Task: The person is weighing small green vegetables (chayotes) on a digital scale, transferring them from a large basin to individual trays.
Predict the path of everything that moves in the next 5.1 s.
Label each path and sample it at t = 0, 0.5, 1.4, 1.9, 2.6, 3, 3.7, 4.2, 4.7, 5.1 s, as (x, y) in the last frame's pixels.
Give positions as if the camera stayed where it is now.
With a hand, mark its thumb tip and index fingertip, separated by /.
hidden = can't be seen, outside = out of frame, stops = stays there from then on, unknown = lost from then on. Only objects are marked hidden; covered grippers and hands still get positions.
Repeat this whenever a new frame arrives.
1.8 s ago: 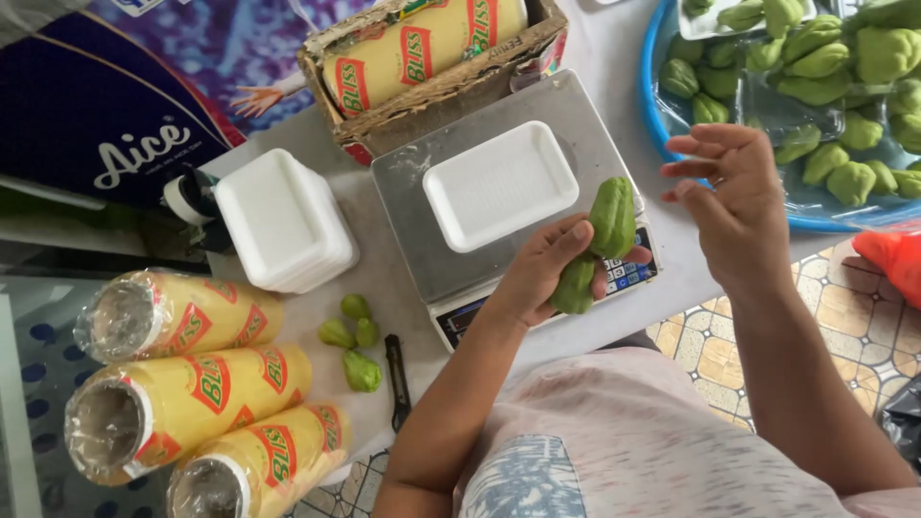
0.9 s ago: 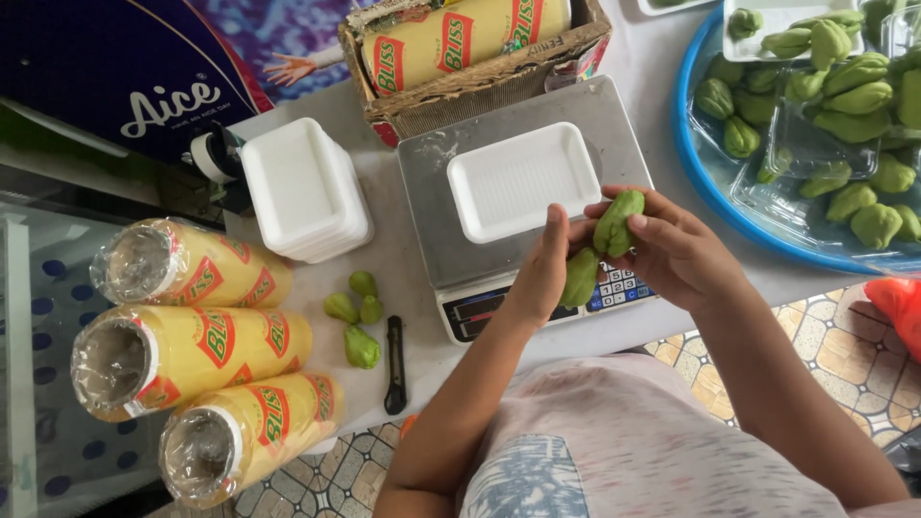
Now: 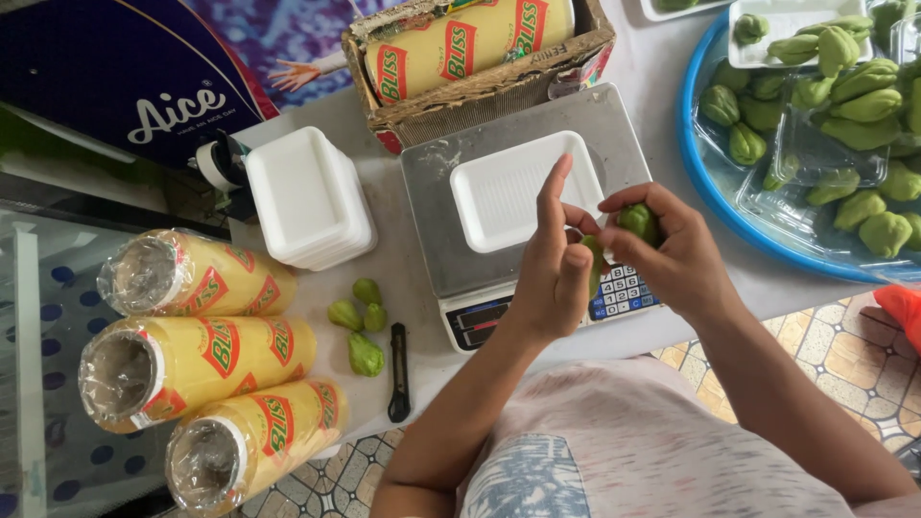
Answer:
ridged green chayote: (638, 224) (645, 213) (653, 203) (651, 217) (631, 176) (579, 168) (567, 155) stops
pear-shaped green chayote: (591, 265) (584, 260) (602, 214) (595, 231) (568, 207) (524, 175) (544, 161) stops
left hand: (572, 254)/(560, 162) (530, 217)/(574, 165) (597, 235)/(595, 178) (579, 233)/(601, 180) (555, 202)/(572, 167) (537, 192)/(514, 153) (554, 188)/(532, 152) (532, 225)/(512, 244) (614, 327)/(591, 343) (681, 325)/(653, 337)
right hand: (596, 244)/(604, 211) (613, 219)/(611, 191) (656, 203)/(637, 163) (616, 237)/(610, 202) (625, 192)/(604, 143) (575, 179)/(584, 130) (562, 146)/(572, 129) (635, 212)/(659, 242) (671, 260)/(664, 275) (729, 160)/(745, 142)

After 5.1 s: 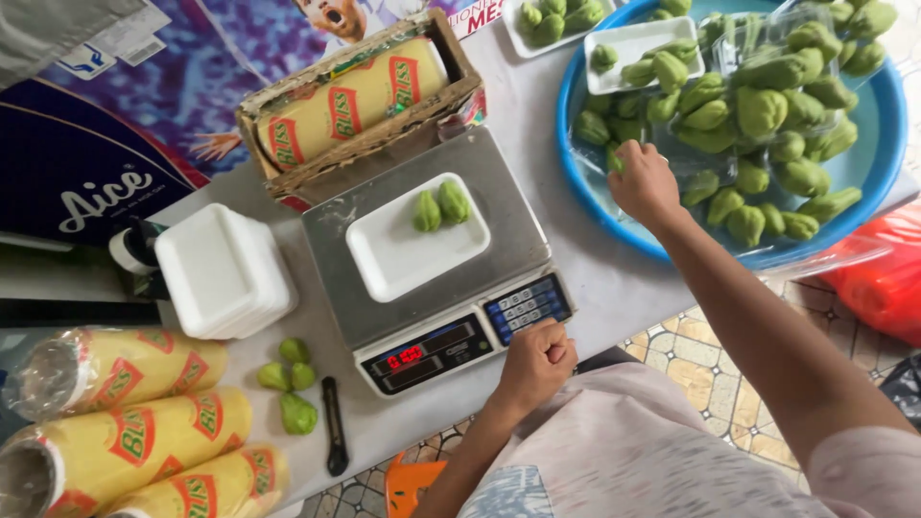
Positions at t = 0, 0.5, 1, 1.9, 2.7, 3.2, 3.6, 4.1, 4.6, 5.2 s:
tapered green chayote: (614, 158) (625, 131) (631, 134) (616, 197) (620, 173) (611, 171) (603, 197) (598, 211) (632, 193) (652, 178)
wrinkled green chayote: (591, 128) (591, 128) (591, 128) (591, 128) (591, 128) (591, 128) (591, 128) (591, 134) (646, 138) (669, 174)
left hand: (573, 344)/(547, 361) (621, 304)/(597, 327) (632, 263)/(606, 283) (621, 201)/(612, 182) (634, 189)/(620, 166) (625, 181)/(602, 162) (601, 197)/(598, 191) (600, 192)/(601, 216) (623, 157)/(607, 134) (685, 201)/(655, 169)
right hand: (615, 176)/(625, 159) (611, 169)/(617, 153) (609, 157)/(619, 151) (599, 158)/(597, 155) (620, 109)/(613, 128) (602, 136)/(599, 140) (591, 144)/(590, 112) (593, 155)/(595, 119) (622, 178)/(634, 106) (661, 209)/(655, 153)

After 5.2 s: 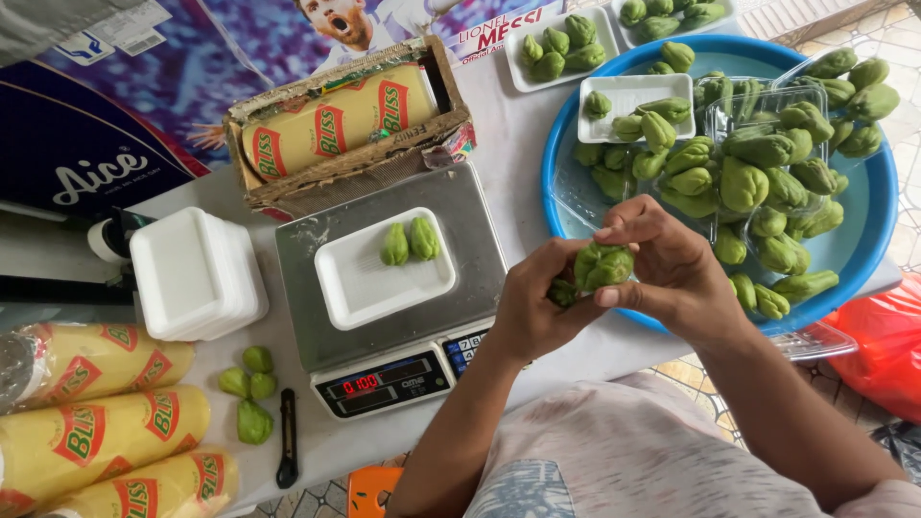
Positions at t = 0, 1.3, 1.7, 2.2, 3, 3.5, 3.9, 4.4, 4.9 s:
tapered green chayote: (563, 291) (489, 319) (420, 340) (341, 385) (329, 416) (339, 421) (334, 420) (341, 409) (356, 382)
wrinkled green chayote: (603, 268) (513, 304) (443, 315) (337, 358) (314, 416) (338, 410) (352, 405) (360, 395) (373, 359)
left hand: (618, 295)/(596, 256) (518, 300)/(514, 261) (397, 304)/(414, 299) (394, 392)/(356, 323) (388, 419)/(352, 370) (393, 414)/(368, 358) (391, 419)/(363, 358) (385, 422)/(375, 351) (397, 397)/(385, 330)
right hand: (598, 296)/(598, 239) (550, 312)/(529, 252) (476, 323)/(463, 271) (397, 370)/(402, 303) (399, 359)/(392, 360) (401, 356)/(412, 351) (426, 323)/(426, 347) (412, 351)/(431, 336) (414, 336)/(418, 307)

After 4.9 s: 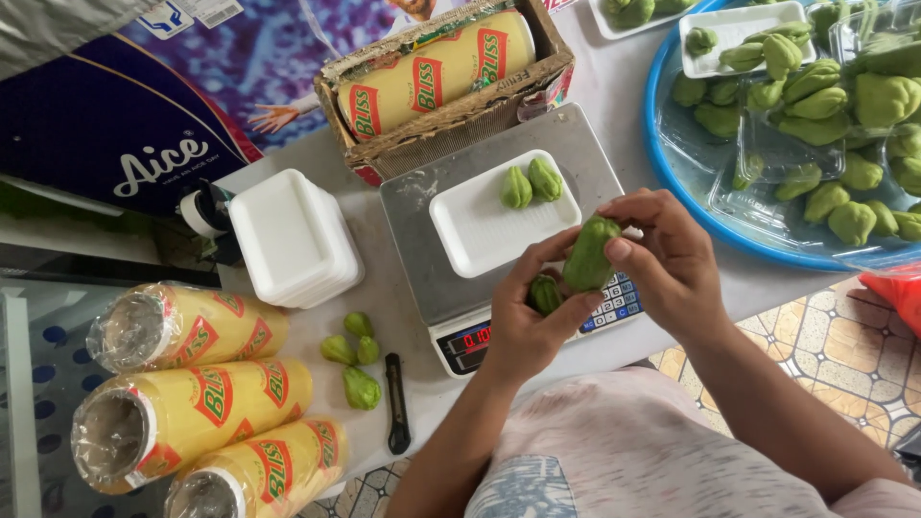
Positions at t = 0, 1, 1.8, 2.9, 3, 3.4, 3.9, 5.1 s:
tapered green chayote: (545, 295) hidden hidden (500, 289) (511, 291) (532, 281) (555, 258) (537, 217)
wrinkled green chayote: (590, 255) (487, 200) stops
left hand: (598, 305)/(575, 237) (499, 223)/(477, 198) (498, 223)/(470, 199) (483, 281)/(475, 262) (496, 286)/(484, 265) (496, 280)/(500, 267) (577, 337)/(584, 362) (538, 235)/(523, 204)
right hand: (615, 237)/(607, 212) (570, 207)/(567, 181) (548, 205)/(553, 171) (533, 302)/(526, 255) (530, 311)/(527, 259) (545, 304)/(545, 257) (568, 275)/(567, 240) (589, 244)/(592, 216)

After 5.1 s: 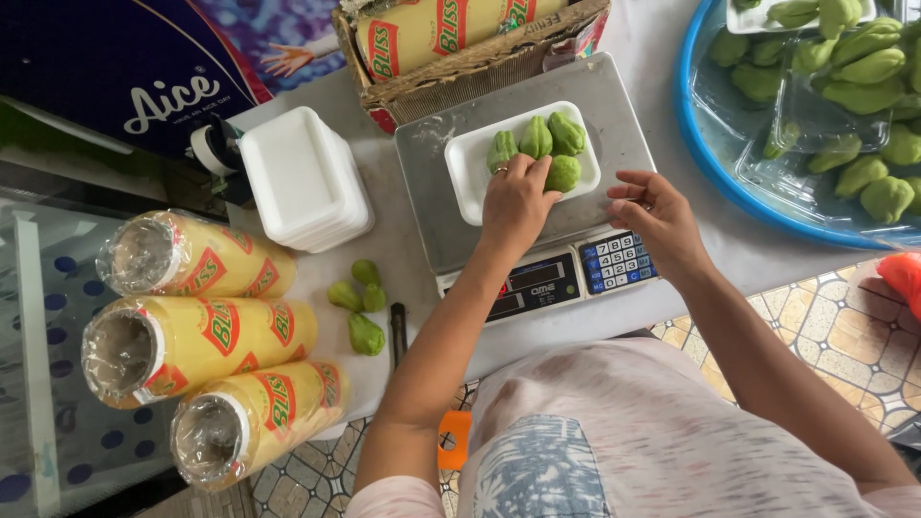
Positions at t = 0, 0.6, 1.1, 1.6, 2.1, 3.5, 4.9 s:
slender green chayote: (866, 40) (866, 40) (866, 40) (877, 35) (848, 57) (777, 170) (573, 263)
small green chayote: (871, 66) (871, 66) (871, 66) (871, 66) (871, 66) (832, 63) (591, 234)
left hand: (559, 195)/(546, 161) (558, 196)/(550, 163) (588, 194)/(586, 187) (660, 197)/(626, 227) (718, 171)/(692, 198) (755, 158)/(755, 186) (606, 261)/(577, 241)
right hand: (613, 205)/(619, 176) (622, 202)/(620, 185) (678, 166)/(679, 180) (856, 86)/(849, 58) (848, 82)/(826, 79) (849, 77)/(817, 74) (626, 184)/(608, 211)

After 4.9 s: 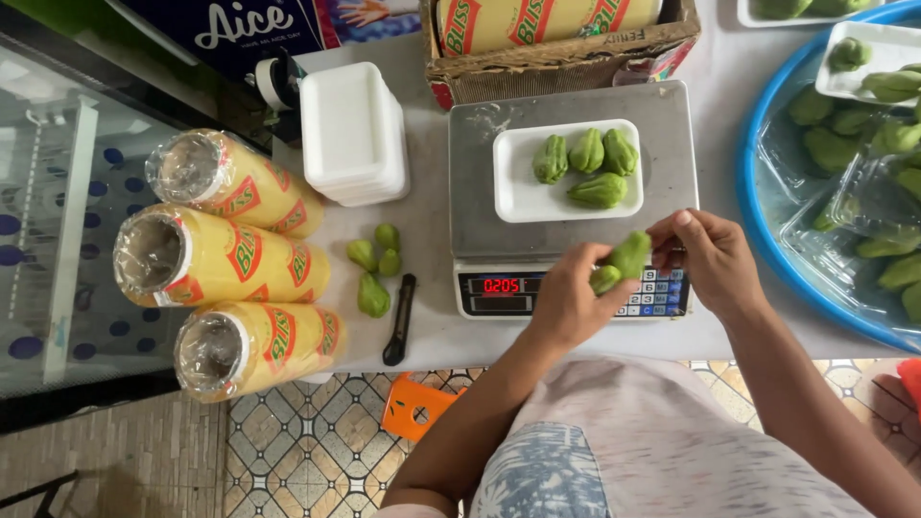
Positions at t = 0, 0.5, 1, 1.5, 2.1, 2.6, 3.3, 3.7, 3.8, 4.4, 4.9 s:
slender green chayote: (604, 278) (501, 190) (501, 189) (519, 206) (516, 203) (472, 180) (426, 180) (509, 154) (519, 153) stops
small green chayote: (629, 255) (511, 169) (519, 164) (542, 197) stops
left hand: (635, 284)/(611, 258) (519, 192)/(497, 170) (526, 191)/(504, 163) (526, 210)/(543, 187) (530, 211)/(532, 184) (501, 174)/(485, 171) (421, 166)/(417, 146) (516, 149)/(500, 116) (526, 145)/(516, 122) (525, 143)/(525, 136) (481, 116)/(488, 109)
right hand: (678, 214)/(650, 236) (618, 219)/(633, 185) (594, 210)/(620, 176) (594, 212)/(617, 176) (597, 214)/(626, 184) (613, 205)/(650, 180) (690, 187)/(707, 179) (702, 202)/(713, 193) (705, 203)/(717, 193) (709, 210)/(718, 202) (712, 207)/(715, 199)

